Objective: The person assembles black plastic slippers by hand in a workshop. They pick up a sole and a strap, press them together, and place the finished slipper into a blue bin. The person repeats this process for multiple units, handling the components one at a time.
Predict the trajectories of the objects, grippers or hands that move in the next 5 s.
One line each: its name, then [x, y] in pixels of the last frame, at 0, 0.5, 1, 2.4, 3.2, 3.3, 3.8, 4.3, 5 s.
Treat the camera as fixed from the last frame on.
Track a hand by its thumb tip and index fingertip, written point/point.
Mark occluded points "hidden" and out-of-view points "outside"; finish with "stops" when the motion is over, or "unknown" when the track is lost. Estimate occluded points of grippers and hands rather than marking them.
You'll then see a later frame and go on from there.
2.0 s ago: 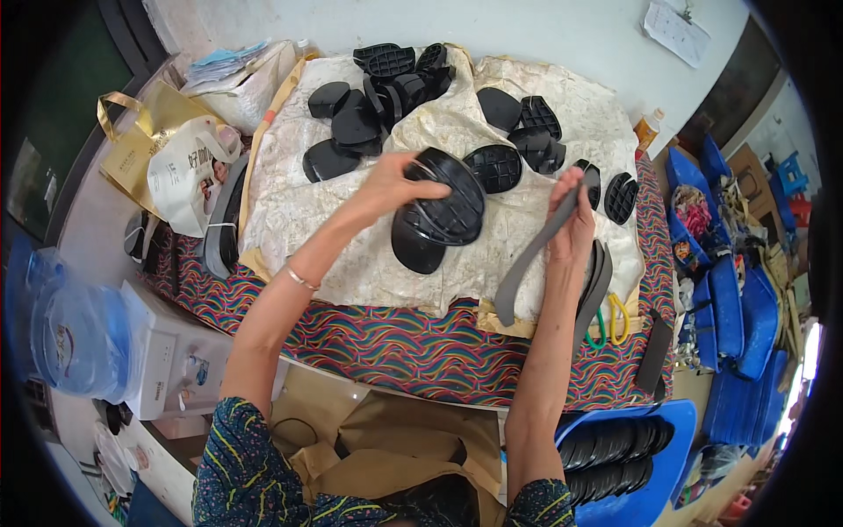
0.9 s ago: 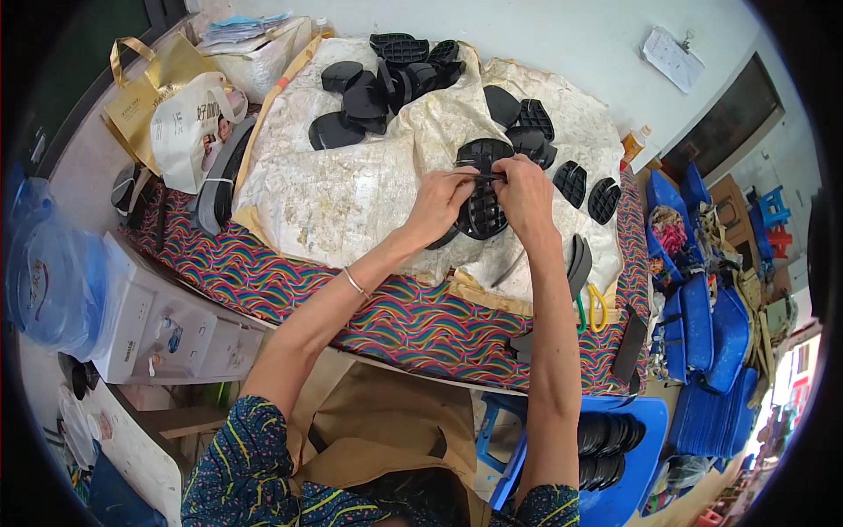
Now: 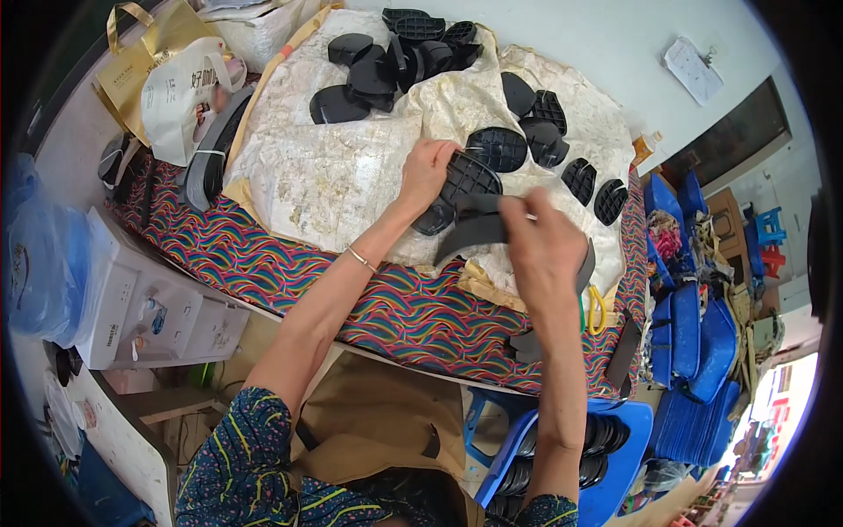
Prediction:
black plastic sole piece with grid underside: [485, 221] [481, 351] [408, 343] [424, 342] [427, 327] [428, 328] [438, 328] [422, 335] [393, 338]
curved dark gray strap: [490, 229] [569, 335] [519, 361] [457, 328] [456, 348] [457, 349] [457, 358] [467, 355] [427, 353]
left hand: [454, 148]/[460, 152] [475, 190]/[469, 159] [411, 336]/[414, 304] [429, 331]/[434, 309] [426, 306]/[430, 293] [429, 306]/[432, 293] [435, 305]/[435, 290] [388, 315]/[403, 313] [374, 338]/[378, 302]
right hand: [521, 219]/[518, 207] [524, 343]/[532, 328] [535, 327]/[511, 334] [457, 335]/[451, 329] [452, 367]/[445, 362] [453, 369]/[445, 366] [453, 368]/[448, 356] [470, 358]/[478, 332] [442, 355]/[442, 337]

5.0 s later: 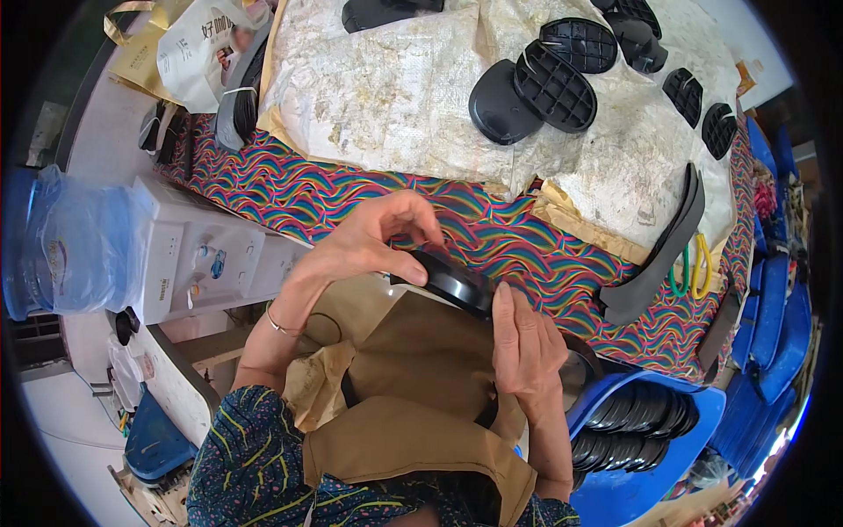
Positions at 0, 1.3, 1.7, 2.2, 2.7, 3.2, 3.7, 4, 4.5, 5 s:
black plastic sole piece with grid underside: [448, 281] [466, 289] [472, 286] [477, 283] [486, 279] [455, 316] [457, 363] [464, 340] [499, 316] [568, 313]
curved dark gray strap: [490, 303] [494, 337] [503, 321] [506, 310] [504, 285] [519, 313] [526, 347] [514, 315] [533, 262] [583, 267]
left hand: [423, 279]/[432, 233] [458, 328]/[464, 271] [454, 323]/[464, 258] [463, 311]/[473, 244] [465, 301]/[508, 280] [452, 329]/[499, 301] [458, 353]/[476, 313] [472, 321]/[468, 268] [505, 290]/[497, 231] [567, 295]/[582, 251]
right hand: [511, 307]/[511, 284] [516, 357]/[534, 350] [512, 331]/[518, 323] [510, 310]/[511, 308] [510, 278]/[504, 281] [554, 316]/[560, 291] [587, 365]/[585, 349] [550, 362]/[549, 349] [541, 334]/[538, 325] [575, 325]/[555, 304]

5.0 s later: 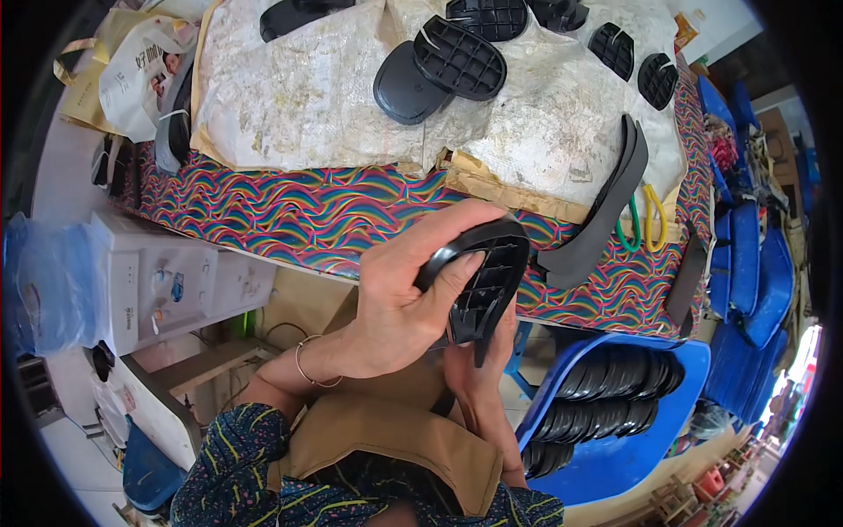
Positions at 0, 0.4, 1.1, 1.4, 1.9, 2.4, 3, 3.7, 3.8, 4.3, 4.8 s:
black plastic sole piece with grid underside: [482, 279] [495, 268] [502, 271] [494, 267] [478, 271] [471, 284] [505, 303] [533, 285] [529, 282] [508, 286] [487, 290]
curved dark gray strap: [501, 231] [512, 222] [527, 233] [512, 231] [491, 233] [487, 235] [521, 237] [558, 225] [555, 223] [530, 228] [511, 232]
left hand: [478, 261]/[485, 212] [479, 241]/[497, 201] [477, 246]/[499, 215] [477, 248]/[485, 210] [472, 253]/[474, 210] [480, 263]/[486, 215] [469, 245]/[506, 213] [465, 264]/[494, 245] [468, 272]/[489, 247] [463, 266]/[471, 237] [472, 253]/[488, 223]
right hand: [509, 294]/[485, 276] [490, 309]/[489, 278] [493, 317]/[491, 296] [492, 317]/[495, 281] [499, 289]/[490, 269] [515, 283]/[513, 261] [562, 280]/[549, 256] [590, 276]/[586, 250] [587, 276]/[584, 249] [556, 280]/[560, 253] [534, 280]/[536, 253]

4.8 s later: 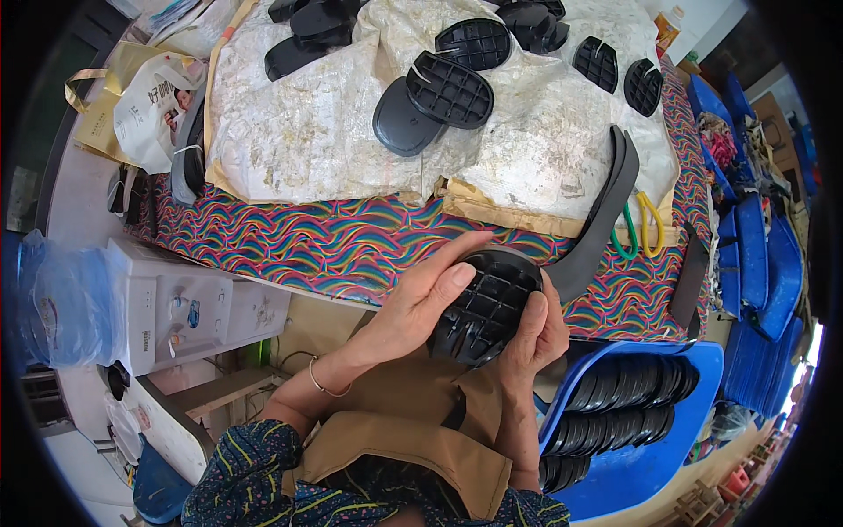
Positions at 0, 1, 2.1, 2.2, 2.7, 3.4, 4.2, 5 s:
black plastic sole piece with grid underside: [487, 306] [441, 325] [454, 256] [452, 253] [455, 256] [465, 285] [449, 291] [449, 280]
curved dark gray strap: [506, 250] [454, 278] [460, 207] [457, 204] [462, 201] [469, 280] [452, 291] [455, 275]
left hand: [469, 272]/[484, 243] [463, 312]/[490, 247] [453, 251]/[438, 199] [443, 246]/[426, 197] [447, 244]/[427, 194] [460, 308]/[477, 247] [455, 300]/[449, 233] [442, 287]/[443, 254]
right hand: [531, 294]/[533, 269] [485, 294]/[485, 270] [501, 274]/[491, 248] [481, 295]/[470, 269] [483, 282]/[477, 288] [500, 289]/[502, 259] [464, 313]/[461, 276] [462, 295]/[467, 258]

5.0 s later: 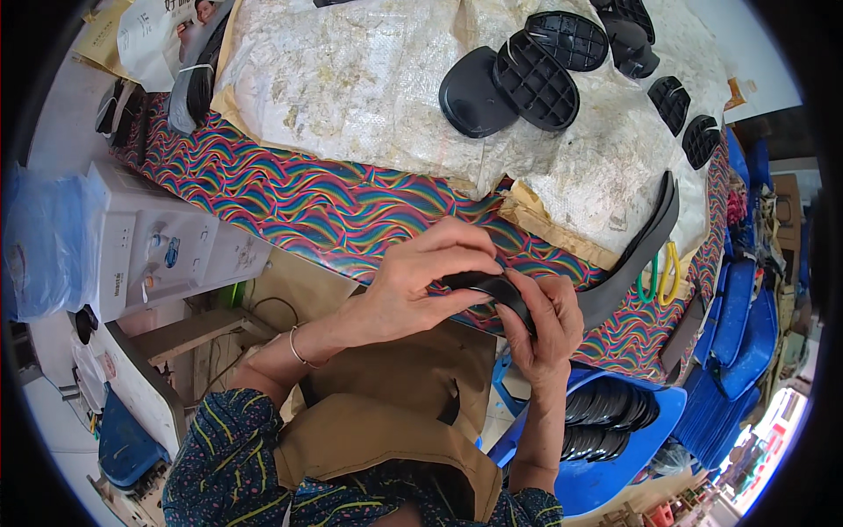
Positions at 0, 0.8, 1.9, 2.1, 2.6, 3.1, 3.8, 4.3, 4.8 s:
black plastic sole piece with grid underside: [490, 292] [500, 263] [513, 286] [511, 283] [514, 290] [504, 288] [524, 328] [556, 316] [531, 309]
curved dark gray strap: [498, 289] [509, 260] [507, 282] [511, 285] [514, 289] [505, 285] [500, 376] [537, 362] [554, 261]
left hand: [481, 299]/[494, 266] [475, 261]/[467, 243] [479, 288]/[527, 261] [480, 291]/[529, 274] [485, 289]/[523, 278] [490, 289]/[523, 273] [490, 352]/[514, 364] [508, 290]/[531, 284] [500, 281]/[500, 291]
right hand: [495, 308]/[514, 274] [511, 282]/[529, 256] [517, 277]/[533, 290] [524, 274]/[535, 285] [537, 268]/[548, 262] [525, 306]/[534, 301] [573, 317]/[536, 298] [588, 349]/[572, 306] [563, 345]/[546, 301]

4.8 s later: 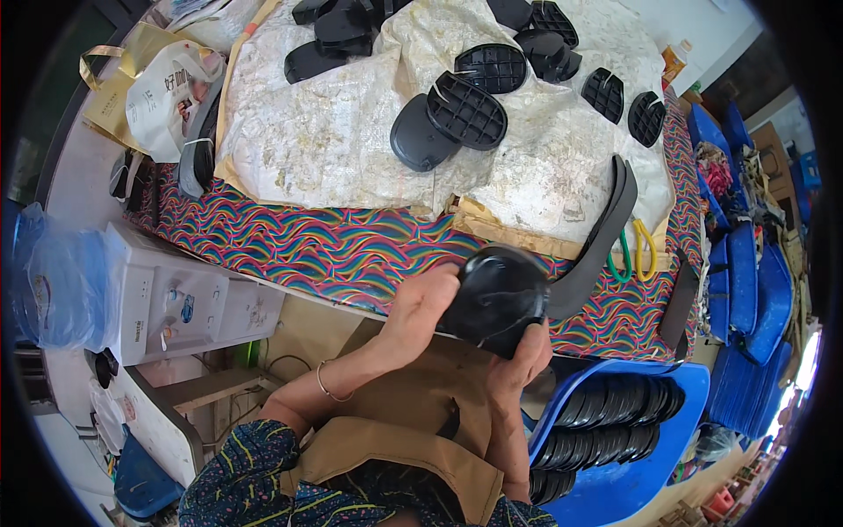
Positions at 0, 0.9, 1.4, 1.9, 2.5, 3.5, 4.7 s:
black plastic sole piece with grid underside: [495, 300] [472, 308] [465, 315] [459, 321] [469, 307] [449, 265] [249, 194]
curved dark gray strap: [507, 254] [474, 267] [484, 279] [455, 282] [477, 266] [448, 216] hidden
left hand: [458, 276]/[464, 289] [443, 277]/[447, 277] [462, 284]/[470, 278] [485, 300]/[466, 296] [444, 305]/[473, 256] [420, 220]/[460, 202] [262, 181]/[242, 159]
right hand: [533, 328]/[514, 296] [521, 301]/[494, 290] [514, 291]/[487, 296] [502, 287]/[494, 311] [519, 274]/[489, 284] [429, 311]/[486, 248] [581, 328]/[580, 318]

